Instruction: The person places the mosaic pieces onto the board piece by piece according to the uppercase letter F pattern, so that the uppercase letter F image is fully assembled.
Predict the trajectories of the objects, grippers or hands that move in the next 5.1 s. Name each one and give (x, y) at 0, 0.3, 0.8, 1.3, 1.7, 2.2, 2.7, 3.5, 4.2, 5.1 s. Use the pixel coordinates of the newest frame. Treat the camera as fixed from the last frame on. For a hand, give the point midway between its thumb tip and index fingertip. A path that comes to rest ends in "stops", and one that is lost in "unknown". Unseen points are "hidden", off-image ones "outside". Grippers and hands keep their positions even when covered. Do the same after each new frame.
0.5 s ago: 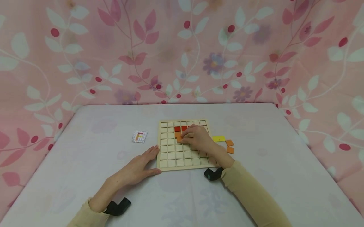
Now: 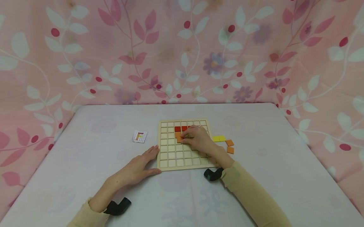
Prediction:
right hand: (179, 140) (179, 141) (178, 141) (178, 141) (179, 141) (205, 130) (231, 133) (232, 141) stops

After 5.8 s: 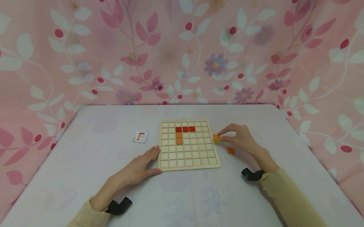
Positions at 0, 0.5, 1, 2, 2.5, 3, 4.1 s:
orange square tile: (216, 137) (196, 139) (183, 141) (180, 147) stops
right hand: (218, 138) (198, 140) (185, 142) (180, 149) (180, 149) (180, 149) (230, 142)

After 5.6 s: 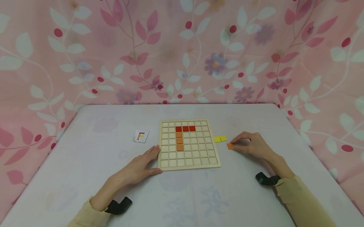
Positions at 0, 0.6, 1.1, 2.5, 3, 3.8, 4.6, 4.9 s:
orange square tile: (230, 146) (224, 143) (207, 144) (180, 154) stops
right hand: (232, 147) (225, 144) (208, 144) (180, 155) (180, 157) (180, 155) (207, 138) (219, 135)

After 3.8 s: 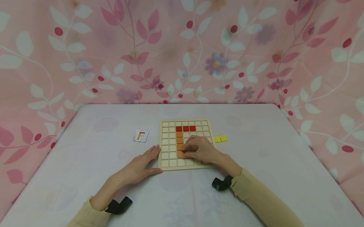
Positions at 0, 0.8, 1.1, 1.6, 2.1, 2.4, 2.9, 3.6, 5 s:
yellow square tile: (218, 139) (218, 139) (218, 139) (218, 139) (218, 139) (218, 139) (218, 139) (217, 137) (186, 140)
right hand: (180, 155) (207, 137) (219, 135) (221, 137) (219, 140) (219, 140) (218, 141) (218, 139) (186, 141)

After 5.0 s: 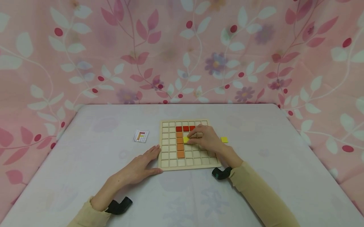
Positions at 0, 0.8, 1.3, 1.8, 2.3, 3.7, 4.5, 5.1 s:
yellow square tile: (224, 140) (224, 140) (224, 140) (224, 140) (224, 140) (224, 139) (218, 137) (201, 140)
right hand: (186, 141) (187, 141) (187, 141) (188, 140) (211, 132) (226, 140) (219, 137) (202, 140)

